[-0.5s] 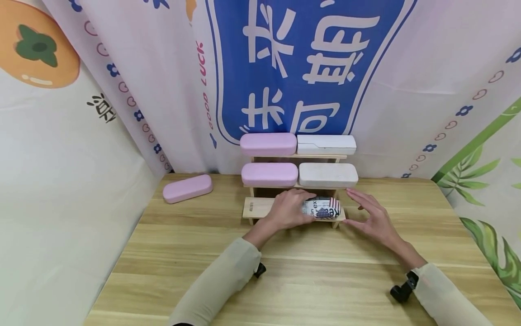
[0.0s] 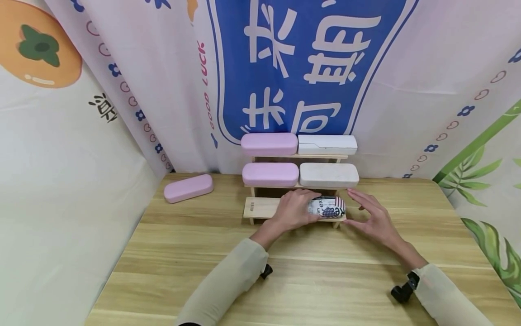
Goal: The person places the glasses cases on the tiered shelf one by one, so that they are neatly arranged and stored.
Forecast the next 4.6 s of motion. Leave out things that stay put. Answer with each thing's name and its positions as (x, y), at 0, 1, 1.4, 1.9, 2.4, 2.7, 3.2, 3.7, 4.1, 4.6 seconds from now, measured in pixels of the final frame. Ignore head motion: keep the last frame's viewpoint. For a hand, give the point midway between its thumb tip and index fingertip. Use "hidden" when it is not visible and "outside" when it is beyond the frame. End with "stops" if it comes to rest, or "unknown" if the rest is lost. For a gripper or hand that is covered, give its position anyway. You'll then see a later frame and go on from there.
left hand: (313, 205) (319, 204) (316, 204) (309, 205) (310, 205) (308, 204) (293, 204) (266, 196) (246, 196) (225, 194)

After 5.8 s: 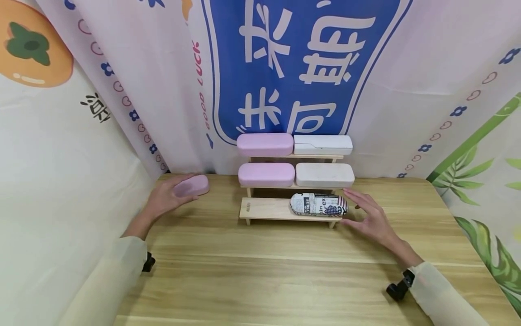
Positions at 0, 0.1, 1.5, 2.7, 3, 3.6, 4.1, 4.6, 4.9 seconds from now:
pink glasses case: (185, 188) (185, 188) (186, 190) (189, 199) (190, 199) (192, 201) (195, 202) (199, 203) (204, 203)
left hand: (189, 186) (189, 186) (187, 190) (186, 197) (187, 198) (189, 200) (190, 202) (195, 202) (200, 203)

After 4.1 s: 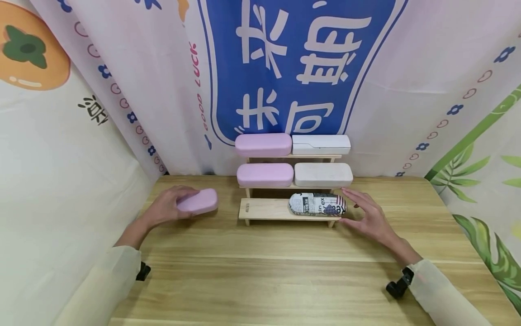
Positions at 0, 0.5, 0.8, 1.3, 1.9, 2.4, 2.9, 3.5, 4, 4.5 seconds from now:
pink glasses case: (194, 203) (198, 204) (203, 204) (212, 206) (221, 207) (231, 205) (241, 205) (250, 205) (257, 206) (259, 205)
left hand: (189, 203) (194, 203) (199, 204) (207, 206) (216, 207) (226, 206) (237, 207) (246, 207) (252, 206) (256, 206)

